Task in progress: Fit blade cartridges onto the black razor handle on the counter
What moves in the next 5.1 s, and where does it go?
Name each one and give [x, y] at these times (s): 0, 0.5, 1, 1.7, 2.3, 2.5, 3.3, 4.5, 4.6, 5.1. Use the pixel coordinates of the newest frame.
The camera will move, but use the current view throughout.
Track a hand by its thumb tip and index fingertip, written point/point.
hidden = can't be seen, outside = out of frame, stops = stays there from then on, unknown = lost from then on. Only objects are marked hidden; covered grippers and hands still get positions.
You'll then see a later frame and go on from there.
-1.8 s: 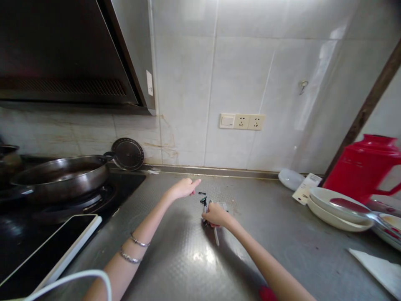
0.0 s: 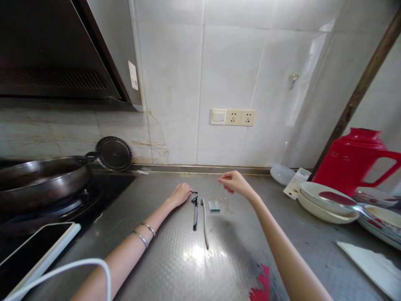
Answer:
black and silver razor handle: [195, 216] [195, 216] [195, 216] [195, 216] [195, 216] [195, 216] [195, 216] [196, 210] [196, 210] [238, 202]
green and black blade cartridge: [194, 192] [194, 189] [202, 191] [203, 191] [215, 203] [214, 204] [214, 206] hidden hidden [214, 206]
green and black blade cartridge: [194, 200] [194, 200] [194, 200] [194, 200] [194, 200] [194, 200] [194, 200] [194, 199] [194, 199] [233, 190]
left hand: [192, 192]/[193, 195] [190, 189]/[192, 193] [198, 188]/[200, 193] [198, 188]/[200, 191] [194, 190]/[198, 193] [194, 191]/[198, 193] [194, 191]/[197, 193] [171, 214]/[170, 221] [171, 215]/[170, 222] [191, 219]/[188, 227]
right hand: [220, 181]/[221, 186] [219, 181]/[221, 186] [211, 189]/[208, 187] [209, 192]/[207, 191] [222, 204]/[219, 204] [221, 205]/[218, 205] [221, 202]/[219, 203] unknown

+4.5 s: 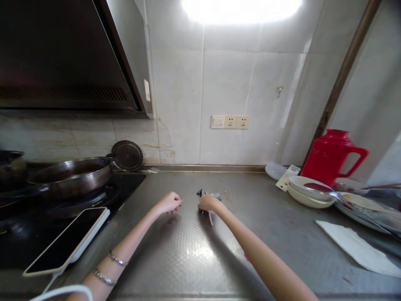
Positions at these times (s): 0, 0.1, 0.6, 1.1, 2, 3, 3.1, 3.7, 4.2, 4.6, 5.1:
black and silver razor handle: [201, 200] [201, 200] [236, 192] [258, 202] hidden [260, 207] stops
white toothbrush: [210, 217] [210, 217] [210, 217] [209, 207] [238, 199] [273, 208] [273, 208] [275, 212] stops
clear plastic cartridge case: [217, 196] [217, 196] [217, 196] [217, 196] [217, 196] [215, 196] [215, 196] [221, 194] [249, 204] [274, 202] [276, 205]
green and black blade cartridge: hidden hidden [216, 196] [216, 196] [216, 196] [216, 196] [216, 196] [222, 195] [249, 205] [274, 203] [276, 205]
green and black blade cartridge: [199, 191] [199, 192] [232, 183] [252, 192] stops
left hand: [182, 202]/[180, 208] [182, 203]/[181, 208] [198, 206]/[195, 213] [211, 208]/[206, 212] [235, 207]/[233, 209] [214, 201]/[214, 191] [214, 200]/[214, 191] [221, 199]/[219, 185] [247, 213]/[246, 192] [233, 204]/[231, 191] [216, 200]/[215, 193]

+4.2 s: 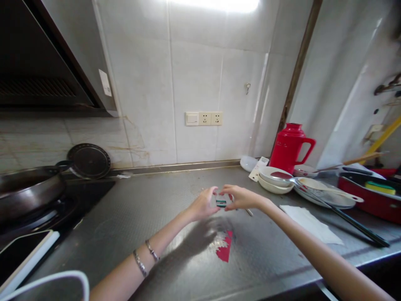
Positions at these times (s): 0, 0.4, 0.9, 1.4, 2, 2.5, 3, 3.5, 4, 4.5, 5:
clear plastic cartridge case: [221, 201] [245, 195] [248, 196] hidden hidden [248, 199] stops
green and black blade cartridge: [221, 201] [245, 196] [248, 196] hidden hidden [249, 198] stops
left hand: [220, 210]/[219, 189] [206, 203]/[205, 190] [190, 201]/[190, 193] [184, 201]/[185, 195] [160, 201]/[160, 198] [153, 202]/[152, 202] [151, 204]/[151, 200] stops
right hand: [227, 211]/[218, 196] [250, 202]/[241, 192] [251, 199]/[244, 190] [234, 201]/[237, 203] [227, 195]/[230, 200] [212, 198]/[214, 197] [213, 198]/[215, 197] [213, 197]/[215, 198] [213, 198]/[214, 198] [230, 191]/[228, 187] [236, 200]/[237, 202]

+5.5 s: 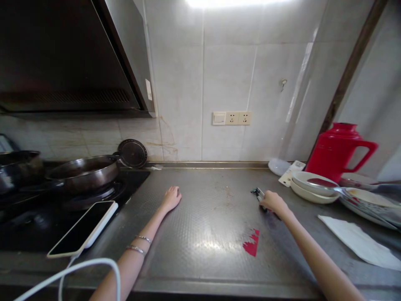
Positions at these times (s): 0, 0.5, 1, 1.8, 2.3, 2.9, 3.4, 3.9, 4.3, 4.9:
black and silver razor handle: [261, 201] [251, 190] [215, 187] [198, 197] [196, 194] [197, 194] [197, 193] [202, 193] stops
white toothbrush: [263, 194] [263, 194] [263, 194] [263, 194] [268, 201] [269, 203] [261, 197] [214, 195] [211, 195] [213, 198]
green and black blade cartridge: [254, 191] [244, 182] [207, 177] [196, 184] [195, 185] [196, 185] [195, 186] [199, 186] stops
left hand: [179, 194]/[180, 190] [183, 190]/[185, 189] [217, 184]/[215, 193] [199, 192]/[197, 195] [196, 192]/[194, 195] [199, 191]/[195, 198] [198, 197]/[195, 199] [202, 197]/[200, 198] [203, 195]/[199, 199] [179, 183]/[176, 189]
right hand: [263, 204]/[263, 204] [253, 195]/[254, 197] [218, 192]/[218, 192] [236, 197]/[237, 199] [272, 207]/[270, 203] [272, 207]/[278, 212] [262, 203]/[266, 211] [214, 203]/[217, 205] [209, 201]/[215, 205] [283, 203]/[272, 193]

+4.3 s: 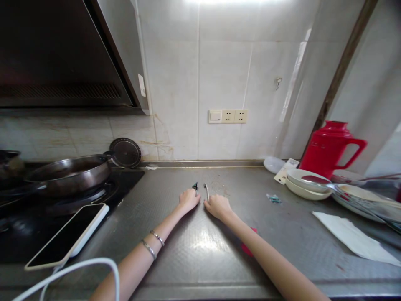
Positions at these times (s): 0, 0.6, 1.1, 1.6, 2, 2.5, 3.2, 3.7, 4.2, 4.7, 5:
clear plastic cartridge case: [274, 198] [273, 197] [274, 197] [231, 191] [219, 199] [215, 192] stops
green and black blade cartridge: [274, 198] [274, 197] [274, 198] [231, 192] [220, 199] [216, 192] stops
left hand: [199, 195]/[195, 199] [174, 183]/[171, 190] [176, 185]/[173, 192] [210, 201]/[207, 186] [219, 210]/[216, 195] [217, 199]/[214, 189] [214, 198]/[211, 186] [187, 188]/[187, 186] [181, 193]/[182, 190] stops
right hand: [206, 201]/[211, 205] [279, 201]/[268, 191] [281, 203]/[270, 193] [239, 200]/[227, 183] [229, 207]/[214, 189] [236, 198]/[227, 178] [242, 202]/[232, 183] [239, 191]/[237, 185] [241, 192]/[239, 189] stops

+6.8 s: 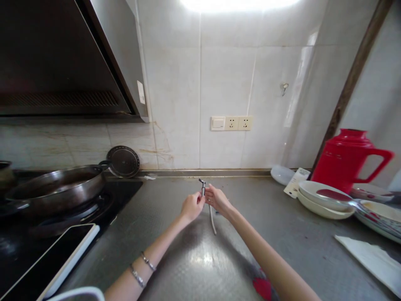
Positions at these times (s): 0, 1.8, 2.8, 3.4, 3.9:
black and silver razor handle: [203, 191] [203, 204] [215, 208] [218, 206] [221, 203]
green and black blade cartridge: [202, 181] [199, 193] [212, 195] [211, 194] [192, 198]
left hand: [204, 197]/[203, 203] [173, 187]/[177, 193] [208, 197]/[209, 200] [208, 194]/[208, 196] [190, 198]/[192, 202]
right hand: [209, 185]/[202, 190] [198, 190]/[196, 192] [213, 201]/[215, 214] [216, 199]/[217, 212] [219, 196]/[219, 208]

